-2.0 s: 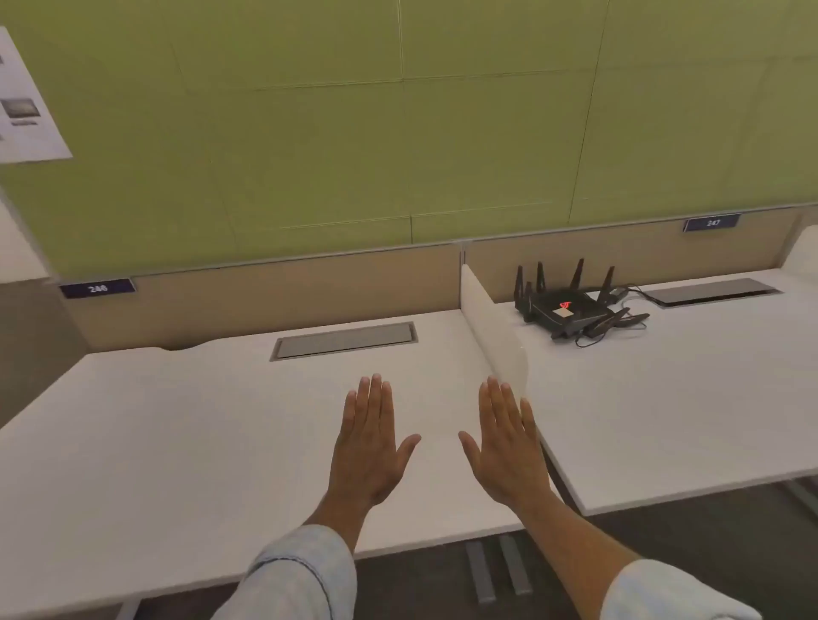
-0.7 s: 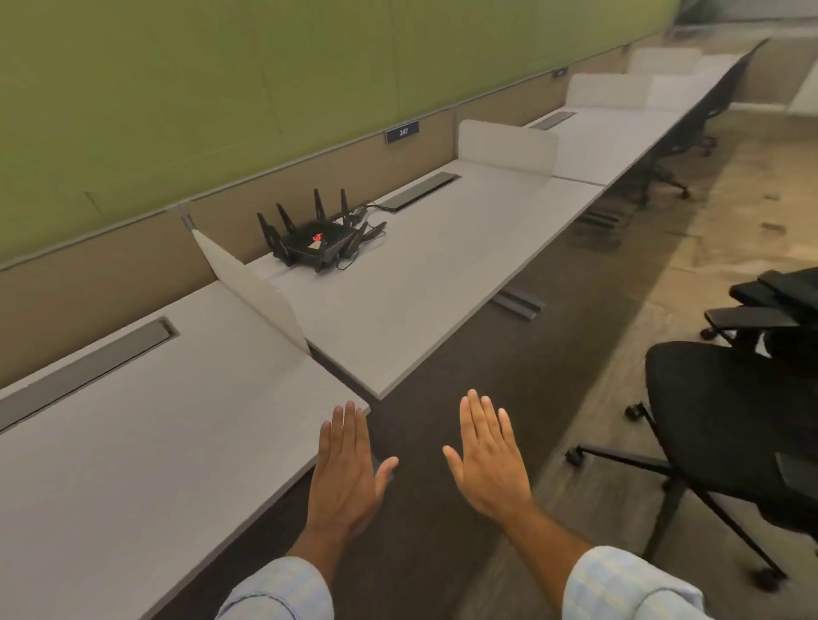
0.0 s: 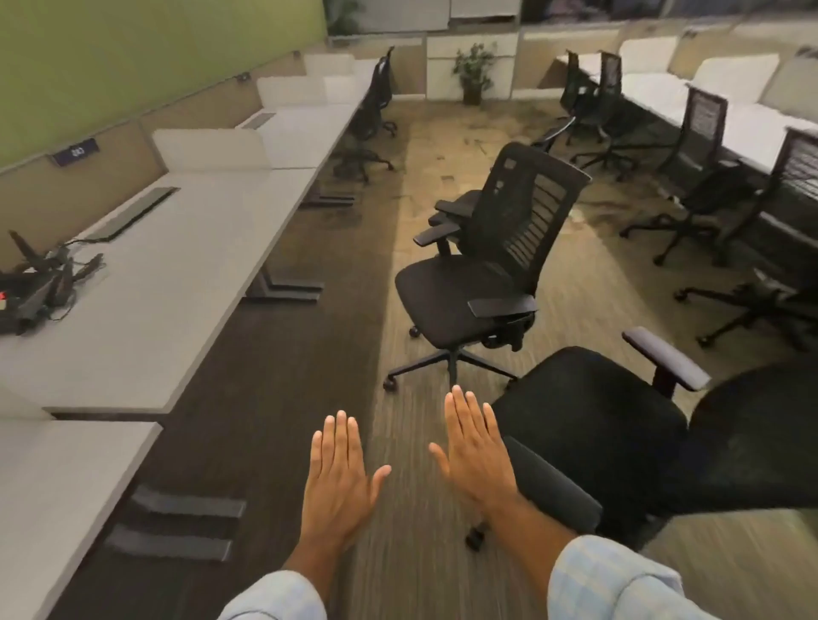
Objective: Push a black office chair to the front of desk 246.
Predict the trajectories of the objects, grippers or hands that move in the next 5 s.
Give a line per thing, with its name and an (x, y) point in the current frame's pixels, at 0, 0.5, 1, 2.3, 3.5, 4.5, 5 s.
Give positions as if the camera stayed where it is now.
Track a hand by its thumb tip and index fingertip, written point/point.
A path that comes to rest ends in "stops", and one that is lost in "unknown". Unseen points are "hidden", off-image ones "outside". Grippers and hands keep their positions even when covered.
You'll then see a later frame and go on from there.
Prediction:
black office chair: (645, 447) (645, 447) (645, 447) (672, 426) (697, 488) (564, 560) (500, 602)
left hand: (385, 465)/(348, 430) (567, 466)/(522, 415) (801, 432)/(710, 381) outside outside (752, 551)/(624, 580) (615, 608)/outside
right hand: (433, 445)/(451, 399) (606, 455)/(627, 404) (802, 404)/outside outside outside (670, 481)/(598, 454) (560, 510)/(484, 475)

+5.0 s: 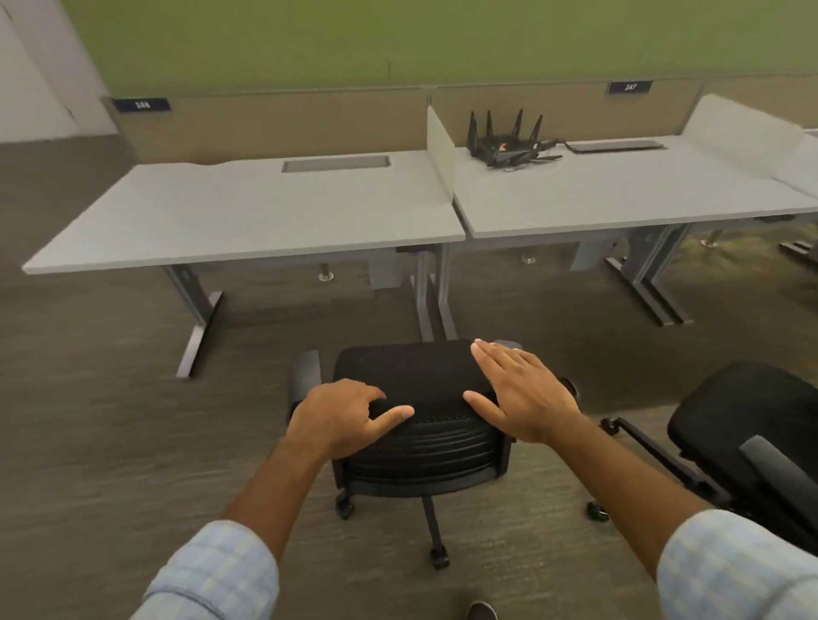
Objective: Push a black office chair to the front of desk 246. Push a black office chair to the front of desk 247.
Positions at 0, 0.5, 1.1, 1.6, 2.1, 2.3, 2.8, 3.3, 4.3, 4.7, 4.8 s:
black office chair: (419, 432) (393, 381) (365, 341) (349, 323) (341, 314) (338, 314) (337, 312) (353, 296) stops
left hand: (411, 408)/(384, 398) (377, 323)/(356, 337) (333, 257)/(319, 278) (301, 232)/(293, 254) (284, 214)/(269, 239) (282, 213)/(269, 236) (283, 210)/(273, 232) (335, 226)/(323, 215) (683, 377)/(669, 345) outside outside
right hand: (467, 390)/(476, 342) (422, 310)/(430, 281) (375, 254)/(384, 247) (342, 230)/(357, 231) (324, 214)/(342, 221) (319, 210)/(340, 222) (323, 206)/(340, 211) (364, 226)/(382, 205) (737, 403)/(799, 393) outside outside

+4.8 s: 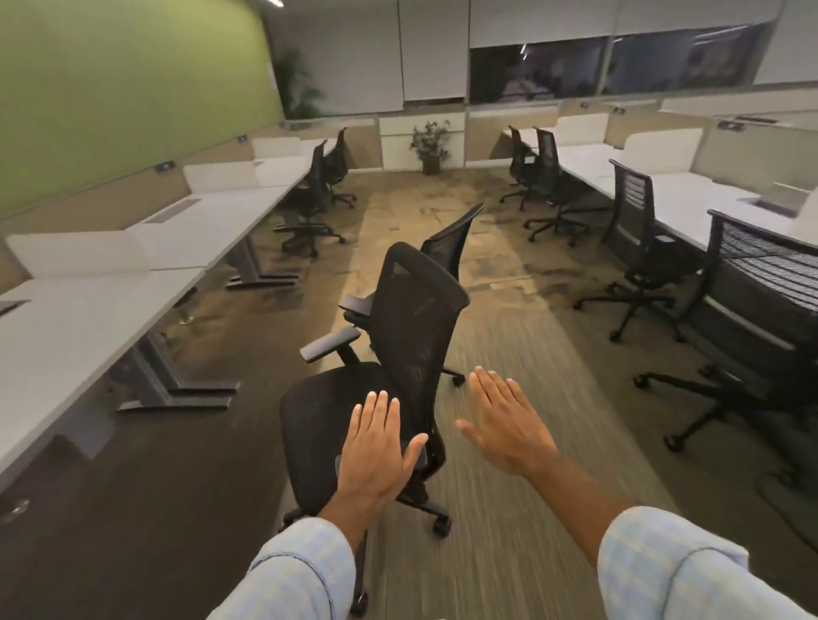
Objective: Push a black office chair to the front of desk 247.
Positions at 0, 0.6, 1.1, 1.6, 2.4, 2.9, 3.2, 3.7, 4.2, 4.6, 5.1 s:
black office chair: (383, 390) (383, 390) (383, 390) (378, 390) (374, 398) (346, 393) (315, 395) (283, 397) (239, 393) (205, 393) (161, 401)
left hand: (422, 432)/(394, 399) (463, 308)/(437, 295) (462, 274)/(433, 269) (455, 274)/(427, 268) (430, 284)/(400, 271) (387, 288)/(360, 277) (354, 291)/(326, 284) (307, 295)/(272, 312) (219, 311)/(226, 333) (174, 314)/(178, 341) (107, 324)/(107, 357)
right hand: (459, 416)/(476, 372) (484, 299)/(495, 271) (458, 259)/(453, 242) (434, 263)/(417, 254) (413, 263)/(393, 259) (374, 272)/(356, 268) (342, 267)/(322, 271) (291, 274)/(292, 284) (240, 278)/(246, 290) (200, 281)/(214, 289) (141, 294)/(164, 296)

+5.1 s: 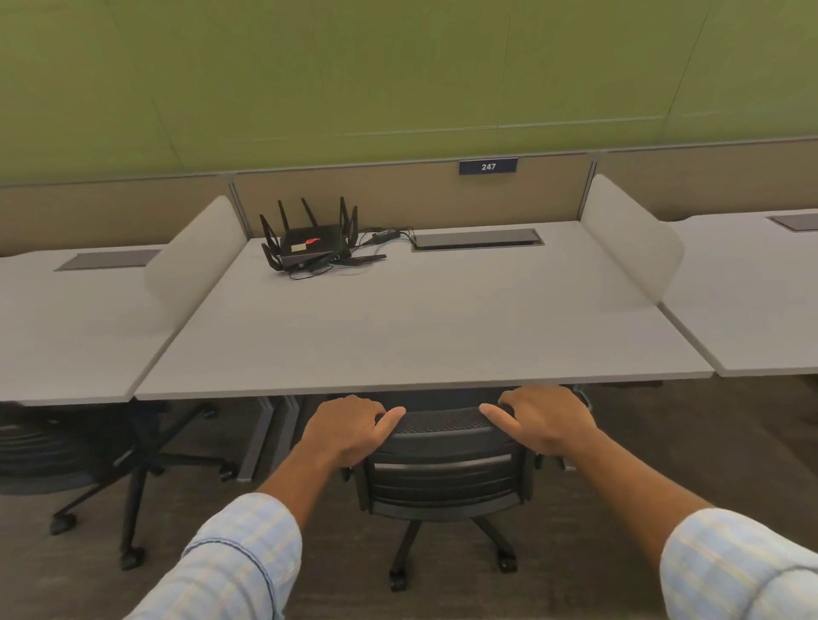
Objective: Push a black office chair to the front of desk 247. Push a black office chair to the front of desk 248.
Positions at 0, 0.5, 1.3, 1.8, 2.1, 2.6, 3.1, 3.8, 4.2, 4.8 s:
black office chair: (444, 460) (436, 445) (431, 416) stops
left hand: (401, 404)/(367, 432) (391, 377)/(363, 402) (404, 421)/(376, 380) (482, 593)/(425, 487) outside/(478, 560) outside unknown
right hand: (482, 403)/(520, 421) (465, 375)/(493, 391) (477, 428)/(497, 379) (553, 568)/(570, 492) outside/(644, 583) outside unknown

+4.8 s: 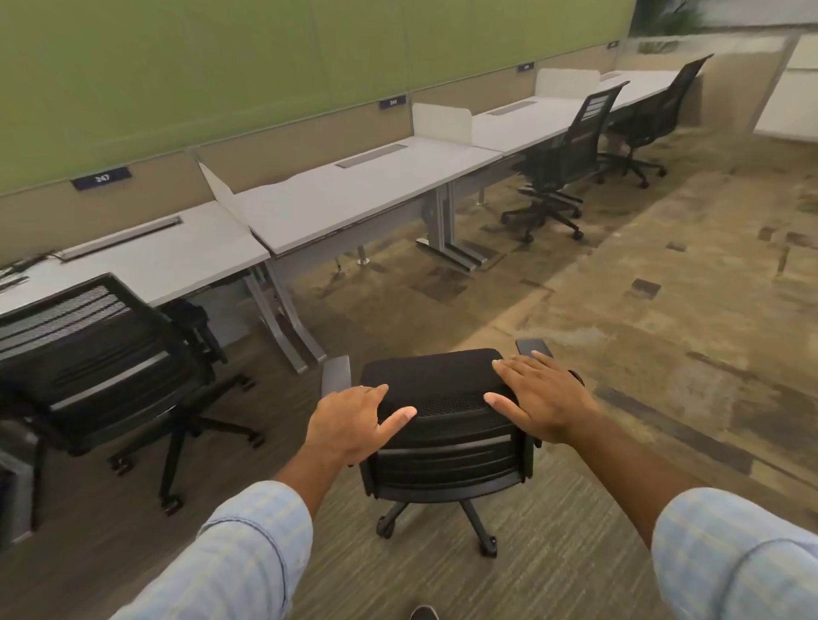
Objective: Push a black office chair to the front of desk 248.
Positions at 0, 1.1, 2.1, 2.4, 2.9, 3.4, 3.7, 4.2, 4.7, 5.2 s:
black office chair: (445, 437) (417, 343) (409, 285) (409, 274) (413, 259) (416, 253) (417, 254) (415, 251) stops
left hand: (413, 406)/(385, 378) (377, 262)/(359, 276) (379, 196)/(367, 215) (381, 186)/(367, 204) (392, 174)/(376, 188) (410, 164)/(395, 179) stops
right hand: (490, 387)/(497, 357) (424, 249)/(440, 247) (415, 195)/(425, 193) (414, 183)/(423, 182) (418, 165)/(426, 166) (427, 150)/(432, 155) (431, 153)/(432, 153) (430, 151)/(430, 152) (432, 148)/(431, 151) (423, 153)/(427, 160)

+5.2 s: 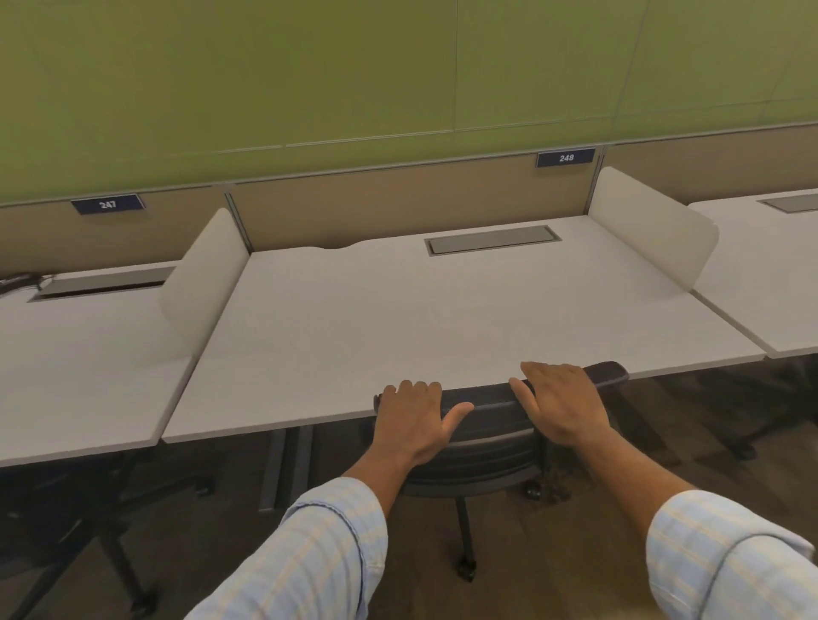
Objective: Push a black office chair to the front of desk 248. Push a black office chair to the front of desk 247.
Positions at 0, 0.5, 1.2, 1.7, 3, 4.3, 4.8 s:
black office chair: (51, 511) (51, 511) (51, 511) (51, 511) outside outside outside
black office chair: (479, 441) (475, 421) (475, 421) hidden hidden hidden hidden
left hand: (466, 404)/(429, 401) (305, 498)/(281, 441) outside outside outside outside outside
right hand: (510, 380)/(524, 379) (355, 451)/(390, 402) outside outside outside outside outside

